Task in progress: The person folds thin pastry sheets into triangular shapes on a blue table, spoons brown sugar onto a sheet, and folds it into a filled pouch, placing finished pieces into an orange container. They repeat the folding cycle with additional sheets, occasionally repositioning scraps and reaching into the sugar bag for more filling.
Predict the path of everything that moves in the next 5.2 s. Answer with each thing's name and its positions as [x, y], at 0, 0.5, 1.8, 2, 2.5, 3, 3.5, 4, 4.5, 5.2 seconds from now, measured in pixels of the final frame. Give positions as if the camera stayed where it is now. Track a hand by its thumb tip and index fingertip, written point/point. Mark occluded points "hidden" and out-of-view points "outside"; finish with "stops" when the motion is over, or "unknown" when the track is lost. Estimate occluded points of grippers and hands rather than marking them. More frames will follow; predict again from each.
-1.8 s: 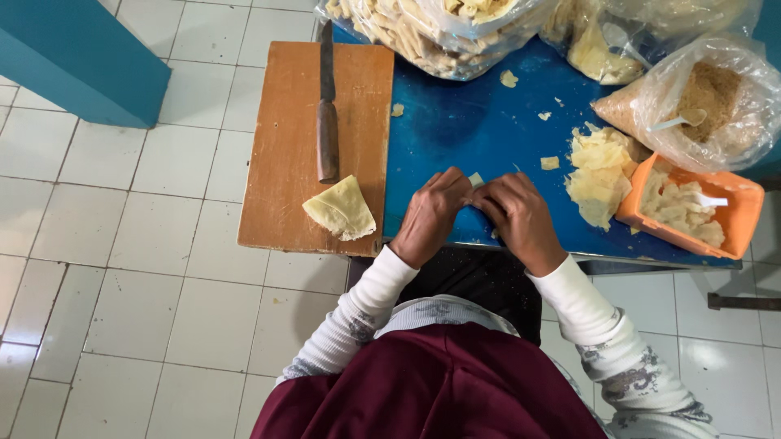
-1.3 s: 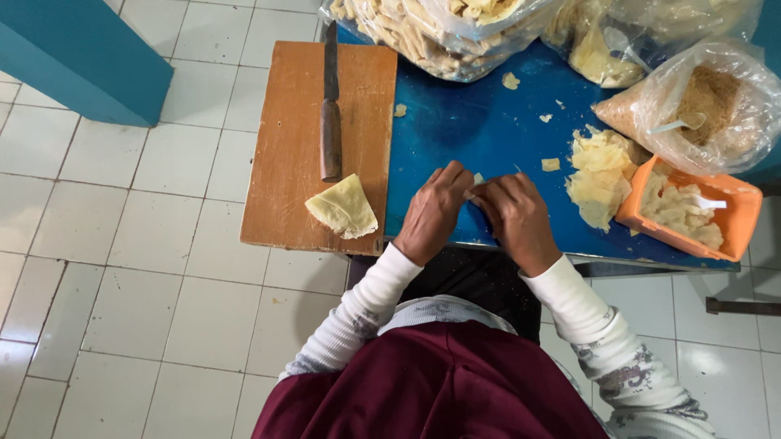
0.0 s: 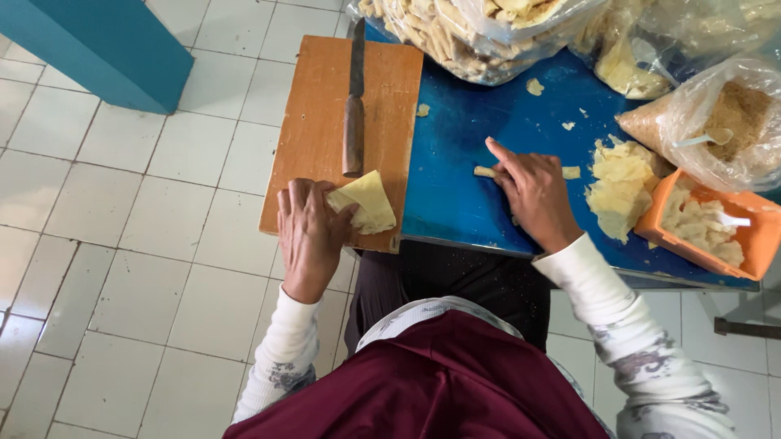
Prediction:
wedge-shaped stack of pastry sheets: [365, 204] [374, 203] [488, 204] [482, 205] [472, 198] [467, 206] [460, 217] [476, 217] stops
thin pastry sheet: hidden hidden hidden hidden hidden [505, 188] [552, 140] hidden hidden hidden
left hand: [353, 209]/[331, 187] [358, 201]/[342, 192] [478, 206]/[474, 187] [487, 212]/[473, 190] [479, 201]/[465, 186] [464, 197]/[449, 188] [458, 210]/[442, 199] [478, 205]/[469, 197] [472, 206]/[475, 206] [459, 199]/[463, 209]
right hand: [490, 176]/[484, 140] [546, 14]/[541, 28] [506, 193]/[502, 194] [499, 198]/[500, 201] [485, 209]/[496, 192] [529, 189]/[520, 183] [556, 148]/[554, 141] [494, 196]/[499, 192] [485, 209]/[496, 197] [539, 194]/[533, 192]

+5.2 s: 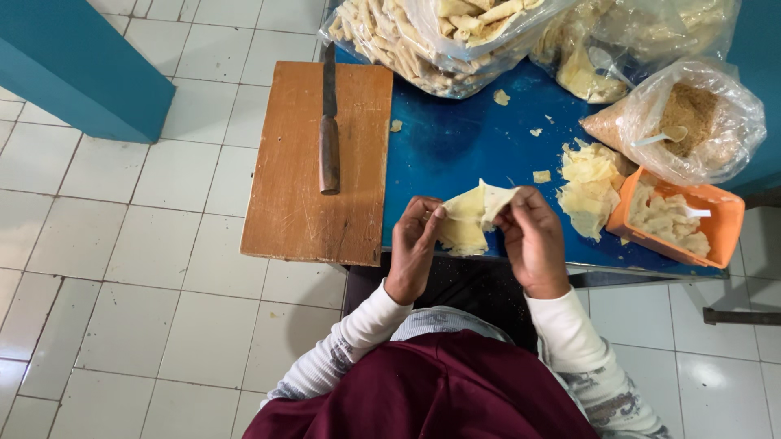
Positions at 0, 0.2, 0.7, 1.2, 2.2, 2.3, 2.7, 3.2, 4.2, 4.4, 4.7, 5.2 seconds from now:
wedge-shaped stack of pastry sheets: [463, 223] [460, 222] [448, 228] [452, 227] [451, 233] [452, 232] [461, 216] [464, 209] [457, 213] [455, 207] [441, 208] [449, 209]
thin pastry sheet: [494, 202] [522, 204] [537, 148] [487, 168] stops
thin pastry sheet: hidden hidden hidden hidden hidden hidden hidden hidden [482, 201] [505, 185] [497, 168] [485, 179]
left hand: [441, 209]/[446, 218] [433, 210]/[439, 220] [426, 215]/[432, 221] [432, 212]/[438, 219] [438, 215]/[441, 211] [440, 214]/[443, 211] [444, 222]/[437, 186] [468, 221]/[449, 195] [451, 212]/[445, 207] [436, 214]/[433, 210] [427, 217]/[421, 211] [436, 216]/[431, 210]
right hand: [518, 199]/[512, 197] [549, 200]/[536, 187] [543, 149]/[544, 133] [496, 196]/[495, 162] [489, 178]/[486, 171] [489, 185]/[486, 176] [495, 187]/[491, 175] [478, 215]/[480, 210] [499, 204]/[490, 203] [536, 184]/[525, 177] [518, 169]/[516, 167] [488, 198]/[487, 187]

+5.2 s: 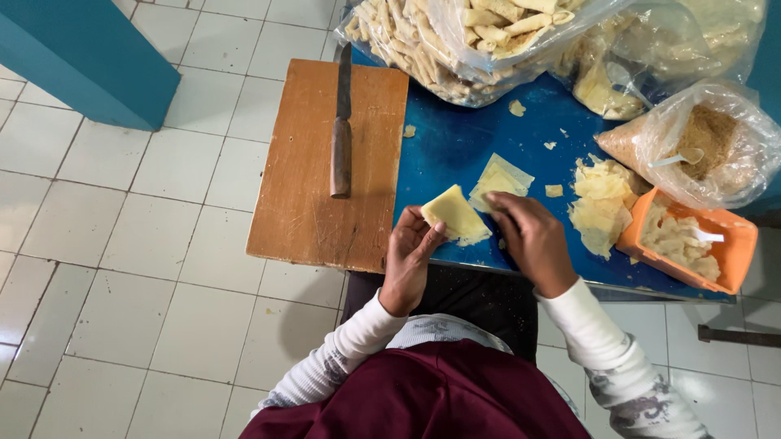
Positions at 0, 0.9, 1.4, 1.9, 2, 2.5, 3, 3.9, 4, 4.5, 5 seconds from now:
wedge-shaped stack of pastry sheets: [455, 216] [449, 222] [453, 220] [470, 216] [468, 214] [463, 222] [444, 222] [466, 220] [467, 222] [472, 229] [470, 232]
thin pastry sheet: hidden [529, 177] [495, 196] stops
left hand: [442, 222]/[437, 216] [423, 221]/[427, 219] [433, 225]/[433, 213] [457, 222]/[457, 219] [459, 225]/[456, 222] [440, 224]/[441, 222] [423, 228]/[422, 222] [471, 241]/[455, 221] [467, 238]/[454, 220] [466, 243]/[460, 219] [467, 244]/[460, 220]
right hand: [495, 208]/[495, 196] [534, 182]/[535, 178] [493, 214]/[490, 205] [474, 218]/[481, 212] [471, 225]/[480, 217] [524, 200]/[518, 199] [502, 214]/[501, 211] [471, 229]/[474, 218] [475, 230]/[473, 216] [484, 230]/[485, 225] [483, 228]/[483, 228]

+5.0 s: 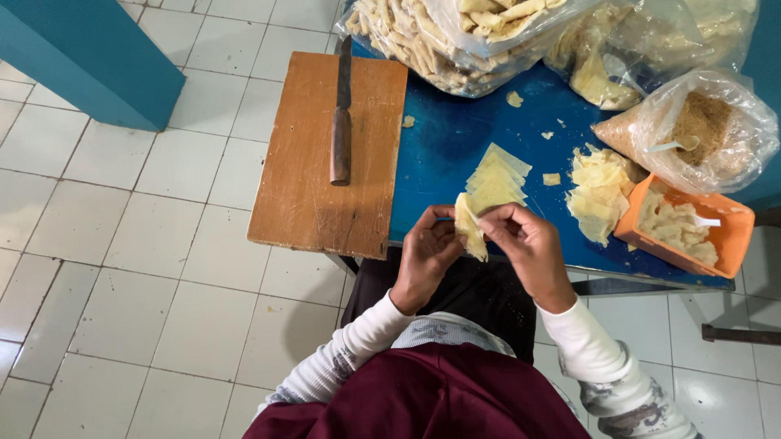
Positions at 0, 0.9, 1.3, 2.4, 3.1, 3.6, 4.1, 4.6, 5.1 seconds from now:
wedge-shaped stack of pastry sheets: [470, 226] [440, 223] [443, 220] [477, 216] [469, 229] [379, 210] [367, 210] stops
thin pastry sheet: hidden [509, 182] [490, 211] [495, 199] hidden hidden hidden hidden hidden
thin pastry sheet: hidden hidden hidden hidden [506, 219] [488, 215] [487, 225] [502, 230] [502, 230]
left hand: [466, 237]/[460, 214] [427, 223]/[420, 219] [415, 218]/[421, 219] [475, 225]/[469, 213] [465, 221]/[453, 218] [367, 210]/[351, 185] [354, 209]/[337, 180] [462, 247]/[454, 246] [478, 262]/[477, 249]
right hand: [483, 221]/[482, 221] [520, 195]/[520, 194] [495, 233]/[492, 219] [494, 222]/[487, 223] [522, 214]/[518, 212] [504, 217]/[498, 211] [483, 243]/[485, 222] [705, 225]/[689, 211] [600, 246]/[639, 202]

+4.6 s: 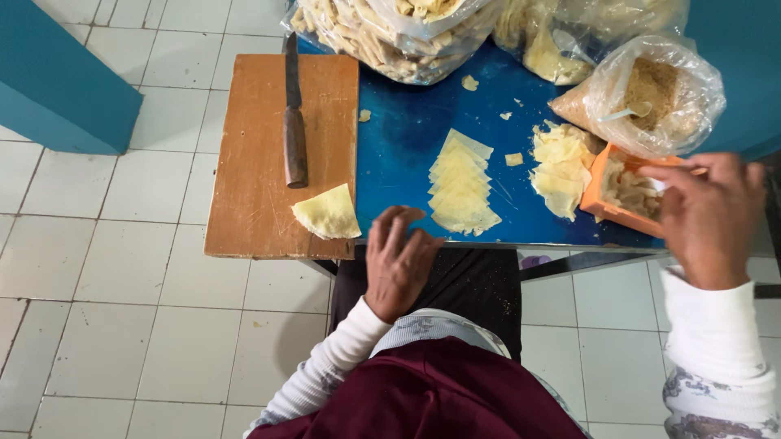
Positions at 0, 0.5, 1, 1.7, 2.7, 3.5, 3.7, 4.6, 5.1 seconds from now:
left hand: [438, 239]/[430, 239] [456, 252]/[454, 239] [454, 249]/[451, 236] [453, 250]/[452, 238] [464, 250]/[457, 208] [473, 234]/[459, 220] [472, 234]/[458, 220] [476, 234]/[462, 210] [477, 233]/[461, 210]
right hand: [671, 191]/[654, 179] [575, 223]/[607, 176] [578, 220]/[617, 180] [610, 223]/[636, 211] [511, 213]/[471, 188] [521, 185]/[478, 167] [519, 186]/[474, 159] [522, 162]/[475, 145] [514, 165]/[460, 144]

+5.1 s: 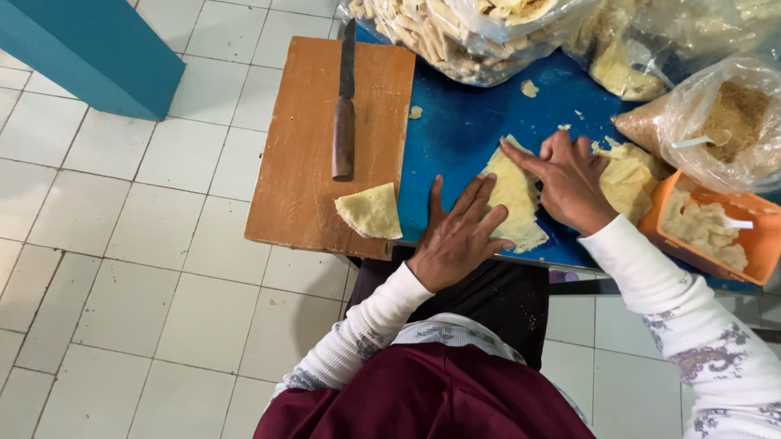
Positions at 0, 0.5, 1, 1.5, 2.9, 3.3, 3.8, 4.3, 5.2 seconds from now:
white plastic sugar spoon: [700, 140] [700, 140] [700, 140] [700, 140] [734, 152] [733, 162] [736, 146] [531, 220] [556, 220]
left hand: [510, 243]/[496, 217] [507, 242]/[494, 217] [507, 240]/[494, 215] [497, 237]/[486, 212] [491, 229]/[477, 210] [492, 229]/[478, 211] [477, 221]/[477, 204] [477, 226]/[465, 218] [487, 226]/[488, 216]
right hand: [555, 176]/[502, 148] [553, 162]/[503, 144] [562, 170]/[521, 141] [513, 217]/[506, 185] [757, 175]/[759, 162] [751, 172]/[748, 169] [762, 164]/[753, 154] [563, 231]/[550, 222] [585, 234]/[575, 219]

